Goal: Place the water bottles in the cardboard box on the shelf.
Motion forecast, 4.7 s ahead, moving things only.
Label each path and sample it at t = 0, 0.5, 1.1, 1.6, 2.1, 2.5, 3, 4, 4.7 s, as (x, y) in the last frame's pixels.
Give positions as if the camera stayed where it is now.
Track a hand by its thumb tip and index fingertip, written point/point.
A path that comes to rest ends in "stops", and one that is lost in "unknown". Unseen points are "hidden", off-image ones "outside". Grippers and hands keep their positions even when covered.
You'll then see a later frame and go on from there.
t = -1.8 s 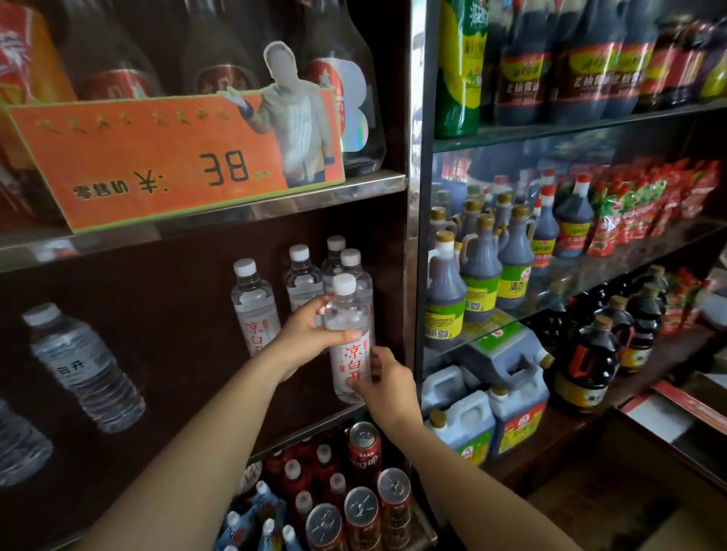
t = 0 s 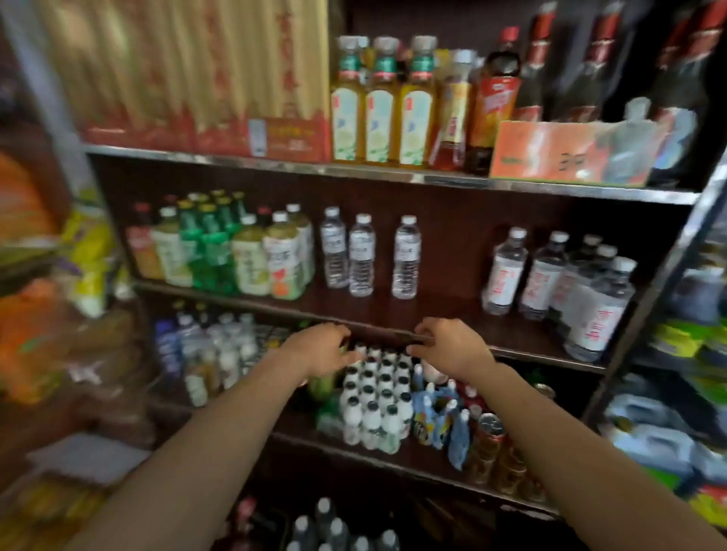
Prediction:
clear water bottle with white and red label: hidden hidden outside outside outside outside outside outside (405, 326)
left hand: (362, 351)/(348, 333) outside unknown
right hand: (405, 347)/(416, 335) outside unknown

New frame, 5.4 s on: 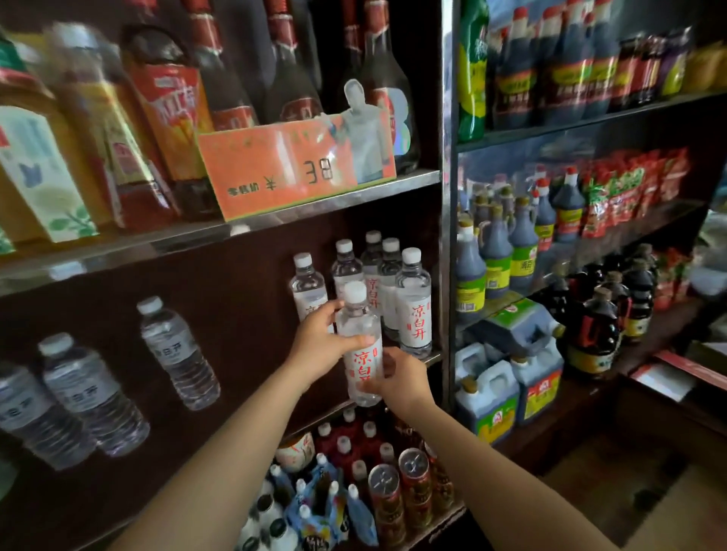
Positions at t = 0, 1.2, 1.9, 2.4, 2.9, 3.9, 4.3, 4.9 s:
clear water bottle with white and red label: (361, 344) (372, 304) (367, 283) stops
left hand: (384, 340)/(356, 306) (370, 315)/(354, 290) outside/(230, 517) unknown
right hand: (355, 387)/(370, 359) (364, 335)/(381, 322) (300, 512)/(312, 480) unknown

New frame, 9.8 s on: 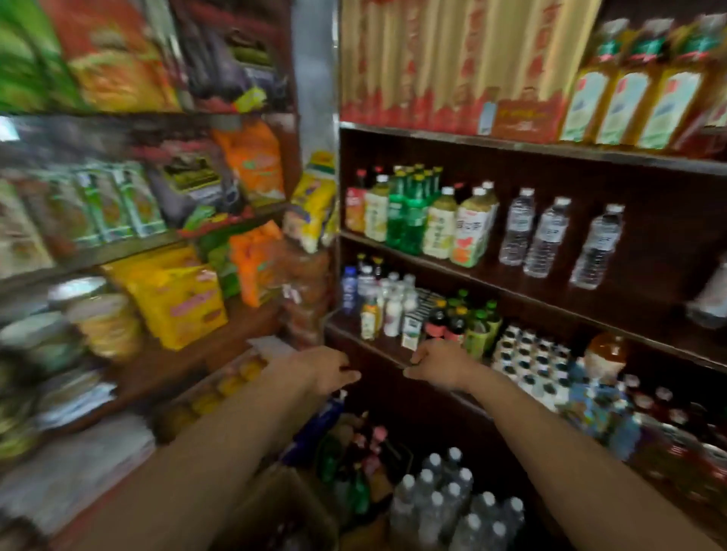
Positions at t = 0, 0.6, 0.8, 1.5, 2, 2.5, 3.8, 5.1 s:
clear water bottle with white and red label: hidden outside outside outside outside outside (364, 352) (714, 293)
left hand: (361, 368)/(346, 370) outside outside outside outside outside (379, 327)/(380, 301) outside
right hand: (402, 370)/(413, 367) outside outside outside outside outside (339, 383)/(381, 369) (681, 317)/outside

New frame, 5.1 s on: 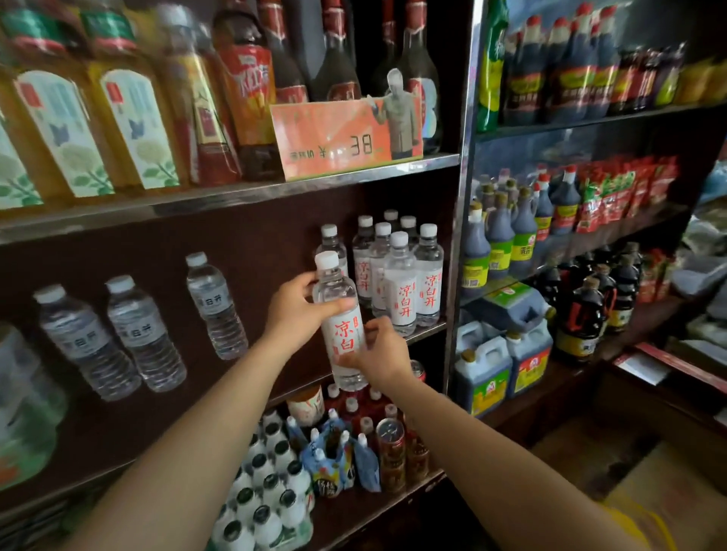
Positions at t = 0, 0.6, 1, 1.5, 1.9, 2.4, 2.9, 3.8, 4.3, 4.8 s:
clear water bottle with white and red label: (340, 323) (351, 292) (353, 281) (355, 280) (355, 268) stops
left hand: (359, 303)/(335, 277) (364, 279)/(346, 258) (366, 267)/(346, 248) (356, 283)/(332, 249) (288, 330)/(274, 317) outside unknown
right hand: (334, 359)/(362, 330) (344, 317)/(361, 300) (352, 305)/(369, 297) (351, 316)/(361, 306) (309, 343)/(322, 326) outside unknown

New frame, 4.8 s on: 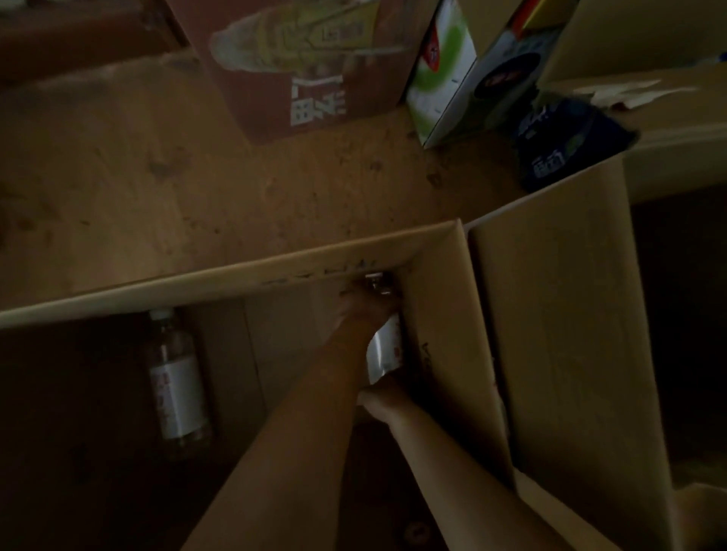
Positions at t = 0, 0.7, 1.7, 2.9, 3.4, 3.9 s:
clear water bottle with white and red label: (384, 339) (341, 419) hidden hidden hidden hidden
left hand: (401, 295)/(389, 292) (363, 385)/(344, 341) unknown
right hand: (352, 388)/(402, 364) (324, 533)/(342, 421) unknown

